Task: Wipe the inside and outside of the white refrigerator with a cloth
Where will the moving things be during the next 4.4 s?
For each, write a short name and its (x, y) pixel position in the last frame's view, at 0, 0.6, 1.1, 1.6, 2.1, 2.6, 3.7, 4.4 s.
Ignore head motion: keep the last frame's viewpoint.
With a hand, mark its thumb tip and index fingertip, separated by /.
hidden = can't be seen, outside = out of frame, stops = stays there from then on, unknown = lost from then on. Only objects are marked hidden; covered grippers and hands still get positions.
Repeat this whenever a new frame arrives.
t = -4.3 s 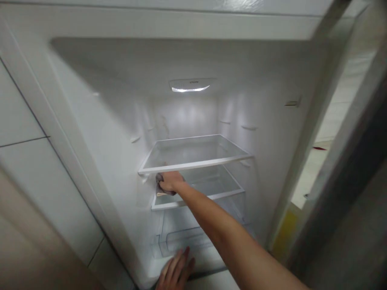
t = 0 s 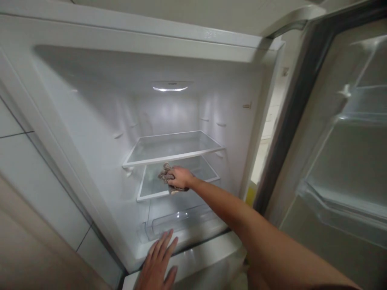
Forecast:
brown and cream patterned cloth: (170, 178) (183, 183) (187, 248) (182, 263) (26, 128) (69, 148) (101, 189) (183, 239)
left hand: (169, 260)/(177, 240) (168, 260)/(178, 242) (168, 261)/(173, 243) (195, 276)/(184, 245) (62, 142)/outside (94, 155)/(19, 135) (112, 192)/(83, 184) (184, 248)/(182, 235)
right hand: (169, 182)/(169, 177) (179, 190)/(177, 182) (183, 235)/(181, 216) (202, 282)/(192, 234) (208, 266)/(201, 253) (201, 272)/(198, 249) (200, 271)/(199, 251) (201, 273)/(205, 257)

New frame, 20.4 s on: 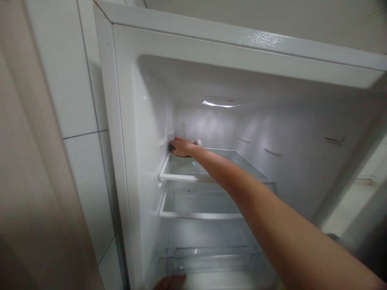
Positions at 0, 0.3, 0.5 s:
brown and cream patterned cloth: (180, 147) (191, 154) (191, 153)
right hand: (172, 150)/(170, 148) (191, 160)/(186, 155) (185, 158)/(182, 155)

